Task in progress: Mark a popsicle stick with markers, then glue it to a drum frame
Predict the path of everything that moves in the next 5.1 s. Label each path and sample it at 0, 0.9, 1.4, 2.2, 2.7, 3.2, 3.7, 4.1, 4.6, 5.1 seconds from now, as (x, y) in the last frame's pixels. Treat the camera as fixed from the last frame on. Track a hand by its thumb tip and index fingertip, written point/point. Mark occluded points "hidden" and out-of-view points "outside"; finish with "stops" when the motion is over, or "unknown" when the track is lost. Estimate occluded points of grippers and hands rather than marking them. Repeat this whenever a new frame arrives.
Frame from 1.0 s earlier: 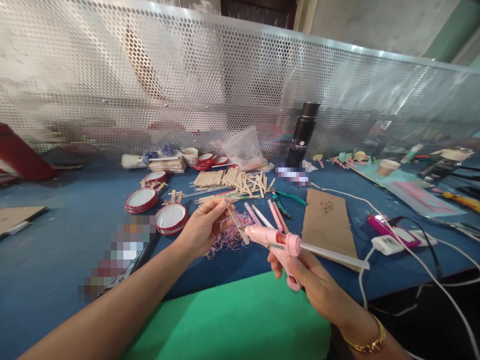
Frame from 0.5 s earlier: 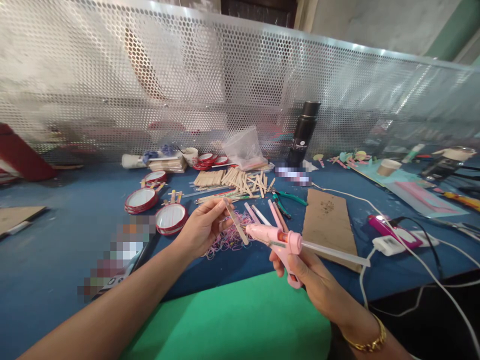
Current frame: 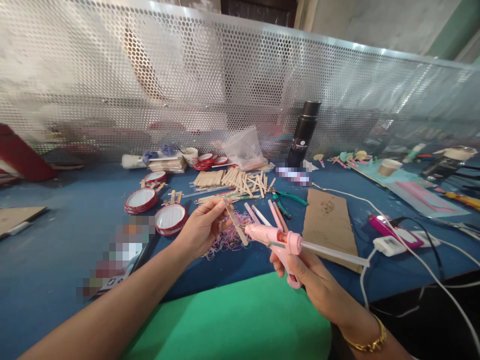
pink hot glue gun: (279, 243) (279, 246) (279, 248) (281, 250) (282, 251) (302, 255) (322, 231) (321, 226) (329, 231) (329, 231)
wooden popsicle stick: (237, 225) (236, 223) (234, 222) (234, 221) (233, 220) (231, 220) (234, 222) (238, 230) (246, 252) (255, 205)
left hand: (228, 202)/(230, 202) (226, 200)/(227, 201) (225, 200)/(226, 201) (223, 199)/(226, 199) (223, 199)/(225, 199) (220, 197)/(223, 197) (222, 201)/(225, 200) (231, 206)/(232, 208) (241, 222)/(246, 222) (213, 199)/(210, 196)
right hand: (285, 252)/(269, 262) (285, 255)/(271, 266) (285, 255)/(277, 274) (288, 259)/(280, 280) (290, 257)/(288, 286) (308, 267)/(295, 257) (330, 235)/(332, 227) (319, 228)/(314, 220) (241, 232)/(242, 238) (262, 186)/(267, 196)

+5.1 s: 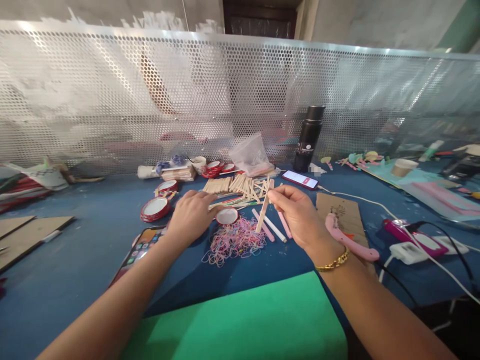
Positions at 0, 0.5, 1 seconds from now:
round red and white drum frame: (227, 216) (227, 215) (241, 220)
left hand: (223, 205)/(219, 203) (228, 207)/(224, 208) (241, 211)/(235, 219)

